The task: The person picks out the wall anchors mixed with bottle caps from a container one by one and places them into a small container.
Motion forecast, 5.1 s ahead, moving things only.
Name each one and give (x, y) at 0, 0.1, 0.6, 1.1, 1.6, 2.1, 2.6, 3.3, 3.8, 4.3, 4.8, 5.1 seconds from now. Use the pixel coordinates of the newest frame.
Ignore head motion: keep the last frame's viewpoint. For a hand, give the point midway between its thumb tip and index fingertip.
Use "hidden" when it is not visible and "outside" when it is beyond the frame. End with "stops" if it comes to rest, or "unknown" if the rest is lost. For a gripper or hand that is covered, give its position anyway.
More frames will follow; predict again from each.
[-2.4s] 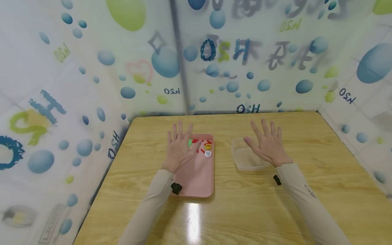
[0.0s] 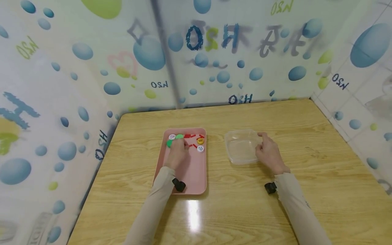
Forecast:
red wall anchor: (190, 146) (190, 146) (190, 138) (205, 135) (217, 135) (231, 136) (241, 142) (238, 154) stops
left hand: (185, 146) (184, 145) (188, 139) (201, 135) (212, 137) (226, 137) (236, 140) (223, 134) (202, 132) (191, 138) (190, 144) (191, 144)

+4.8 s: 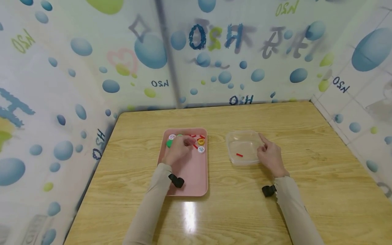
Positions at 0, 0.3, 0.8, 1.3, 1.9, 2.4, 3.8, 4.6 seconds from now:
red wall anchor: (195, 146) (196, 146) (192, 141) (190, 138) (193, 135) (206, 133) (242, 153) (242, 153)
left hand: (191, 145) (192, 145) (188, 140) (185, 136) (188, 133) (202, 132) (237, 137) (196, 131)

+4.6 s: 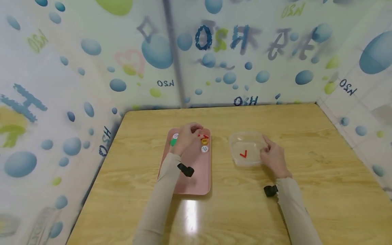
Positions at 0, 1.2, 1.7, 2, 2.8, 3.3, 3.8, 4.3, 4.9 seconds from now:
red wall anchor: hidden (197, 137) (193, 136) (193, 136) (195, 134) (198, 134) (208, 131) (230, 135) (246, 147)
left hand: (200, 131) (195, 137) (190, 136) (190, 138) (192, 136) (194, 135) (205, 132) (225, 135) (245, 140)

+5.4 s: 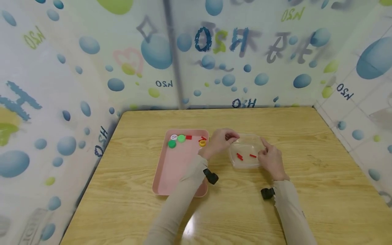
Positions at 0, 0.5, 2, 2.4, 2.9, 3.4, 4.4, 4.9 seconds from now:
red wall anchor: (201, 140) hidden (201, 139) (199, 137) (198, 136) (198, 134) (227, 133) (242, 141)
left hand: (234, 138) (210, 130) (197, 138) (196, 137) (196, 137) (195, 135) (222, 134) (238, 141)

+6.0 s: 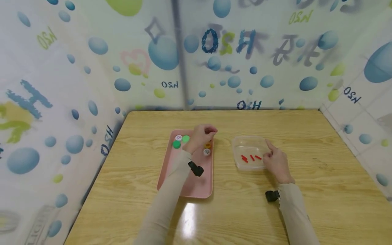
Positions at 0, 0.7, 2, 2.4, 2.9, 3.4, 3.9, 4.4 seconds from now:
red wall anchor: (208, 139) (208, 139) (207, 139) (206, 138) (207, 137) (212, 135) (223, 135) (237, 139)
left hand: (214, 132) (206, 137) (203, 139) (203, 138) (204, 137) (209, 135) (220, 134) (233, 137)

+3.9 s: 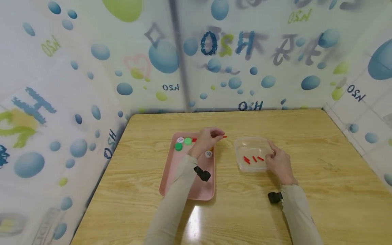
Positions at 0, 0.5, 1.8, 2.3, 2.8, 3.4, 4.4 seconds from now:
red wall anchor: (224, 137) (239, 140) (246, 150) stops
left hand: (221, 136) (234, 138) (231, 137) (211, 135) (199, 135) (192, 139) (196, 140)

